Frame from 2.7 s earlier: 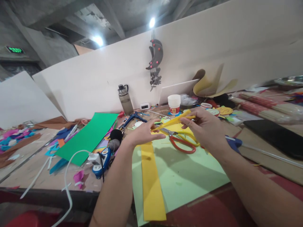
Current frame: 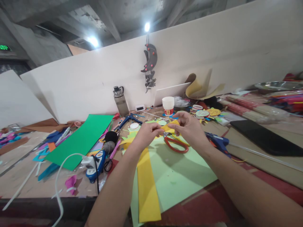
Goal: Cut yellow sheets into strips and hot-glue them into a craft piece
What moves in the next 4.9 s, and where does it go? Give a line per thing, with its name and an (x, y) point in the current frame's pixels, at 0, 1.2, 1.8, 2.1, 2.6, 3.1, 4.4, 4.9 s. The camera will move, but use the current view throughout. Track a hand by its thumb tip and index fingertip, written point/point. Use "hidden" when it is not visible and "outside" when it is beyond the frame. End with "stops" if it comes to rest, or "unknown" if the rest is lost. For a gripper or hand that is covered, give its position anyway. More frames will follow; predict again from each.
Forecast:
folded yellow strip: (160, 129) (161, 128) (162, 129) (162, 127) (163, 125) (164, 125) (170, 123) (178, 118)
left hand: (164, 129)/(163, 133) (163, 131)/(162, 134) (164, 133)/(162, 135) (162, 131)/(158, 133) (162, 132)/(158, 132) (161, 128)/(159, 132) (162, 132)/(159, 131) (164, 133)/(160, 123)
right hand: (167, 123)/(173, 117) (167, 122)/(170, 129) (171, 120)/(171, 125) (173, 119)/(172, 124) (178, 115)/(177, 120) (179, 115)/(178, 120) (170, 120)/(171, 121) (179, 114)/(179, 116)

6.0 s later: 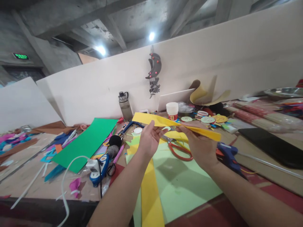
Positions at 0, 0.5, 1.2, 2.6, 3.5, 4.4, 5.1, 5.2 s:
folded yellow strip: (173, 125) (153, 137) (150, 142) (166, 138) (169, 126) (169, 131) (166, 130) (165, 130)
left hand: (154, 121)/(159, 122) (140, 121)/(137, 119) (131, 118)/(133, 124) (176, 135)/(178, 130) (166, 132)/(163, 139) (166, 134)/(162, 144) (168, 134)/(166, 142) (167, 133)/(165, 142)
right hand: (182, 126)/(182, 125) (163, 148)/(158, 143) (163, 161)/(153, 150) (176, 125)/(168, 120) (174, 128)/(180, 110) (175, 124)/(187, 118) (174, 124)/(175, 122) (174, 124)/(177, 118)

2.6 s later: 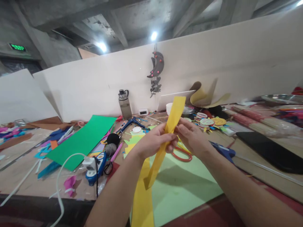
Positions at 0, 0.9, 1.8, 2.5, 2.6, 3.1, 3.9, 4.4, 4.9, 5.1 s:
folded yellow strip: (166, 137) (169, 125) (169, 131) (166, 130) (166, 130) (165, 130) (164, 132) (166, 130) stops
left hand: (178, 134)/(179, 130) (166, 131)/(163, 139) (166, 134)/(161, 143) (168, 134)/(165, 141) (167, 133)/(165, 141) (163, 133)/(159, 142) (165, 136)/(164, 140) (166, 132)/(165, 140) stops
right hand: (177, 125)/(169, 119) (175, 128)/(182, 109) (176, 124)/(188, 119) (174, 124)/(176, 122) (175, 124)/(178, 118) (172, 125)/(175, 127) (171, 127)/(177, 123) (170, 127)/(172, 131) stops

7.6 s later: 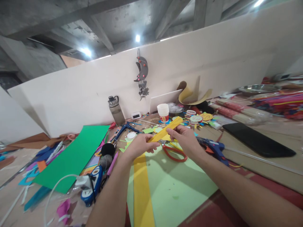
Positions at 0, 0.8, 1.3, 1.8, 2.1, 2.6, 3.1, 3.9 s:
folded yellow strip: (159, 136) (160, 135) (161, 135) (167, 136) (155, 133) (162, 135) (163, 136) (162, 138)
left hand: (161, 144)/(157, 147) (161, 141)/(160, 145) (164, 139)/(164, 135) (164, 140)/(165, 145) (158, 133)/(158, 138) (166, 139)/(165, 146) (165, 142)/(165, 149) (167, 143)/(166, 148)
right hand: (165, 129)/(168, 133) (161, 137)/(160, 136) (162, 135)/(161, 134) (166, 137)/(164, 137) (160, 137)/(160, 132) (161, 137)/(162, 135) (161, 137)/(163, 140) (164, 132)/(167, 138)

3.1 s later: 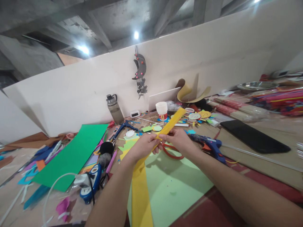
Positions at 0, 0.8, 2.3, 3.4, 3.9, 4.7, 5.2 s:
left hand: (163, 140)/(163, 146) (165, 140)/(164, 146) (164, 142)/(160, 146) (163, 145)/(160, 149) (158, 143)/(156, 146) (161, 141)/(160, 146) (162, 140)/(160, 146)
right hand: (159, 135)/(161, 138) (162, 130)/(165, 136) (168, 125)/(172, 133) (164, 129)/(166, 134) (170, 122)/(174, 129) (160, 134)/(163, 138) (160, 134)/(162, 138)

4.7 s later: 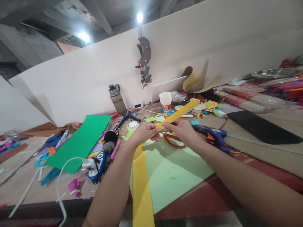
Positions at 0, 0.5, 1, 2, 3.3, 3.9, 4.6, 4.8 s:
folded yellow strip: (162, 124) (163, 124) (164, 125) (161, 125) (162, 126) (157, 127) (157, 114) (155, 113)
left hand: (162, 130)/(161, 135) (164, 129)/(162, 135) (164, 130)/(163, 135) (160, 129)/(157, 135) (162, 131)/(159, 136) (153, 132)/(152, 136) (152, 116)/(148, 112) (155, 115)/(158, 116)
right hand: (162, 123)/(165, 128) (162, 124)/(163, 127) (165, 119)/(169, 127) (162, 122)/(163, 125) (169, 114)/(172, 120) (166, 117)/(168, 123) (163, 124)/(167, 128) (162, 124)/(165, 129)

